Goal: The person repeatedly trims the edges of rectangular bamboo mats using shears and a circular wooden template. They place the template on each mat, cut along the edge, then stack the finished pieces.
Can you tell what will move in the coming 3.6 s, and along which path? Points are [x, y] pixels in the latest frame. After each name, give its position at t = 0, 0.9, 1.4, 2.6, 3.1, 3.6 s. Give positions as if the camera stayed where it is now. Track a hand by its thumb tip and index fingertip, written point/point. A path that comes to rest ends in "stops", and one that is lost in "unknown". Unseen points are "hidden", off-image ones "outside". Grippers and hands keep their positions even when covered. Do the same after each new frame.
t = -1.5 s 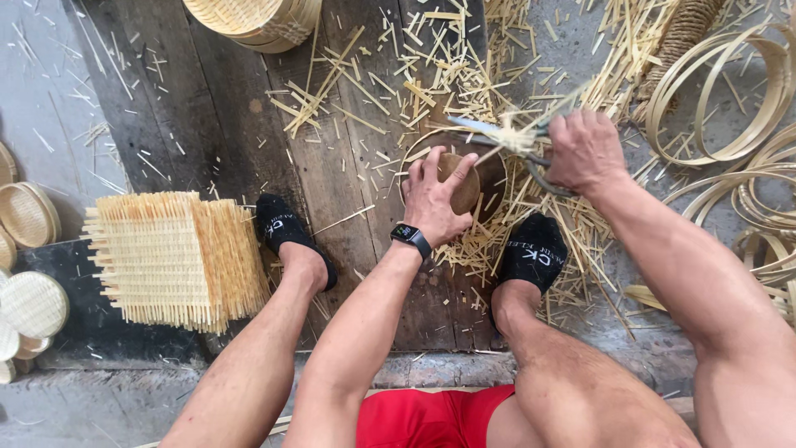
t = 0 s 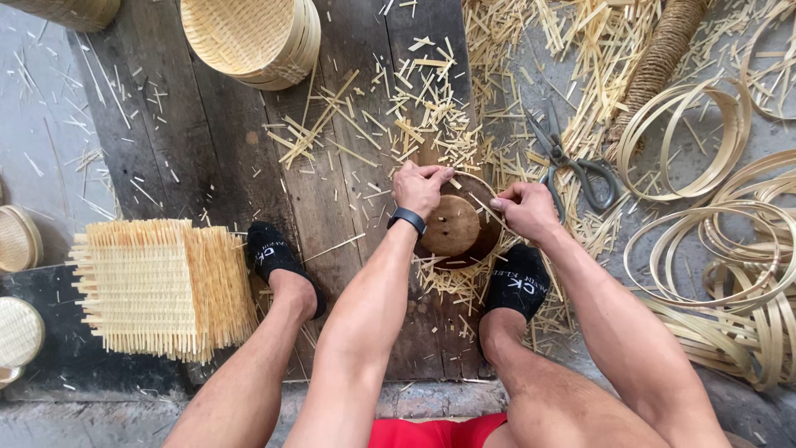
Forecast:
round dark wooden template: [454, 223] [449, 204] [437, 197] [492, 252] [495, 248] [500, 246]
shallow round woven bamboo basket: hidden [452, 206] [434, 197] [400, 196] [264, 13] [235, 10]
left hand: [452, 171]/[441, 170] [408, 224]/[413, 221] [409, 231]/[408, 216] [451, 222]/[428, 193] [285, 70]/[294, 60] [264, 48]/[268, 37]
right hand: [489, 199]/[495, 201] [490, 218]/[487, 220] [479, 221]/[484, 216] [523, 261]/[503, 238] [520, 257]/[500, 236] [527, 248]/[502, 238]

